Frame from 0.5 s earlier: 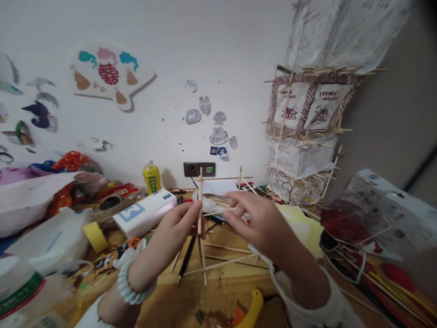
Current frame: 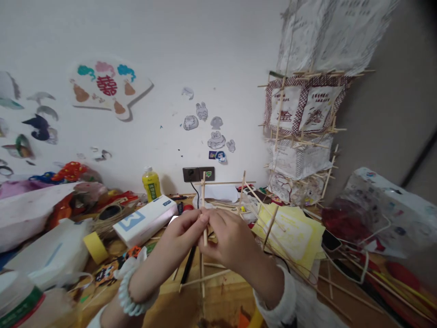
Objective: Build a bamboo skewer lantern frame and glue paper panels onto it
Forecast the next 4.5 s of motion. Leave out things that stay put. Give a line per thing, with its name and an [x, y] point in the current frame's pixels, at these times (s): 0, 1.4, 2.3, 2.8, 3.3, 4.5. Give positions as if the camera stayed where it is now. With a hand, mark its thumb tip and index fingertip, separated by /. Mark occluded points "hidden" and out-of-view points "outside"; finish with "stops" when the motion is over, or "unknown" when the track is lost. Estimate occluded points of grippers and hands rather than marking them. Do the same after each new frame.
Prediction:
left hand: [212, 215]/[214, 227] [206, 210]/[211, 224] [208, 217]/[210, 228] [197, 217]/[196, 232] [195, 215]/[192, 232] [181, 242]/[188, 236]
right hand: [204, 230]/[198, 222] [201, 227]/[193, 221] [205, 227]/[196, 212] [243, 212]/[232, 206] [293, 223]/[290, 229] [282, 237]/[281, 241]

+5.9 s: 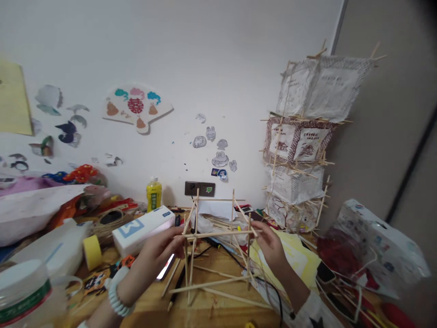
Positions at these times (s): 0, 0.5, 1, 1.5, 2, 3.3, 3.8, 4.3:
bamboo skewer: [218, 234] [216, 232] [219, 234] [218, 231] [215, 232] [217, 236] [215, 241] [214, 256]
yellow hot glue gun: [249, 325] [249, 325] [249, 325] [249, 325] [249, 325] hidden [257, 321] [283, 288]
left hand: [184, 236]/[189, 237] [182, 235]/[186, 235] [180, 235]/[186, 235] [182, 235]/[186, 239] [182, 233]/[186, 239] [184, 238]/[188, 239] [182, 250]/[179, 246] [178, 263]/[175, 261]
right hand: [254, 230]/[248, 223] [253, 231]/[245, 226] [252, 232]/[246, 227] [252, 230]/[246, 226] [250, 232]/[246, 227] outside [266, 313]/[256, 314] [271, 282]/[273, 280]

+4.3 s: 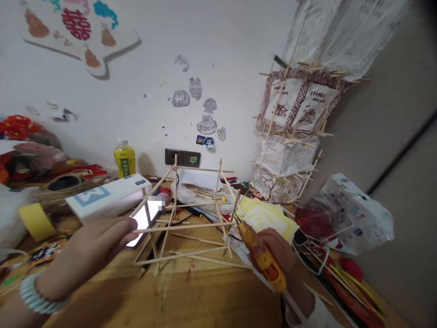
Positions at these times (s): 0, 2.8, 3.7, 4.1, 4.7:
bamboo skewer: [188, 227] [188, 218] [188, 216] [190, 215] [193, 214]
yellow hot glue gun: [262, 257] [261, 260] [254, 268] [246, 273] [199, 274]
left hand: [139, 236]/[138, 233] [128, 231]/[130, 231] [129, 226]/[128, 236] unknown
right hand: [249, 250]/[251, 248] [253, 257]/[256, 249] [252, 260]/[249, 255] [248, 263]/[245, 257] [216, 252]/[212, 249]

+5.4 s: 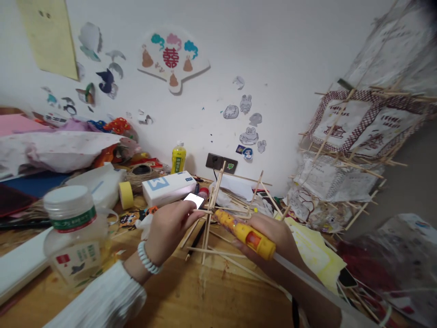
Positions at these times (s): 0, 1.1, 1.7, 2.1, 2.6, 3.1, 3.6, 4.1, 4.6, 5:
bamboo skewer: [234, 216] [234, 217] [234, 216] [234, 216] [236, 213] [239, 214] [242, 213] [242, 212] [236, 211] [235, 212]
yellow hot glue gun: [247, 235] [248, 218] [249, 214] [249, 214] [258, 219] [272, 295] [277, 316] [271, 302] stops
left hand: [204, 213]/[194, 214] [204, 212]/[194, 214] [203, 212]/[195, 214] [203, 211]/[196, 212] [202, 206]/[194, 211] [200, 204]/[196, 209] stops
right hand: [232, 240]/[243, 237] [235, 223]/[235, 226] [237, 219]/[234, 216] [237, 219]/[233, 213] [247, 225]/[245, 225] [264, 284]/[263, 289] outside/[277, 317] [314, 230]/[308, 225] [219, 207]/[206, 186] [221, 209]/[207, 192]

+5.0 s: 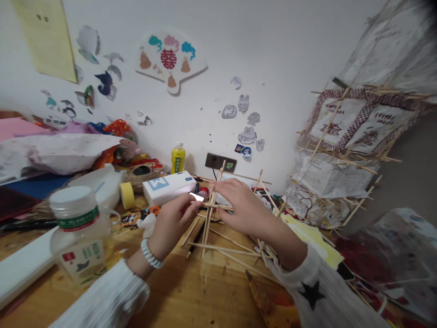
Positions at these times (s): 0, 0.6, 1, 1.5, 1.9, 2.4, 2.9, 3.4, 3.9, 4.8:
left hand: [199, 202]/[197, 211] [201, 201]/[201, 205] [201, 200]/[203, 200] [203, 198]/[204, 204] [206, 201]/[204, 204] [207, 200]/[203, 203] [202, 201]/[202, 206] [200, 201]/[200, 201] [205, 204]/[203, 202] [207, 203]/[201, 205]
right hand: [220, 207]/[206, 190] [218, 206]/[207, 189] [219, 204]/[208, 186] [285, 203]/[275, 193] [279, 221]/[275, 191] [289, 220]/[276, 198] [289, 217]/[274, 198] [287, 215]/[272, 198] stops

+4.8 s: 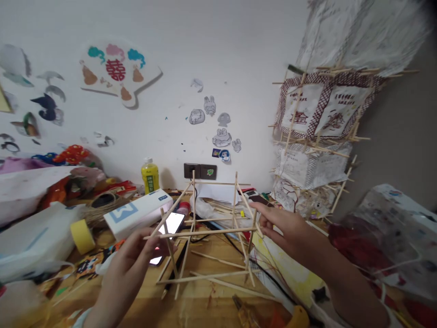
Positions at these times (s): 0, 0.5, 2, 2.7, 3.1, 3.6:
left hand: [165, 236]/[165, 236] [163, 235]/[163, 239] [162, 241]/[164, 242] [165, 240]/[166, 244] [160, 239]/[164, 244] [161, 239]/[163, 245]

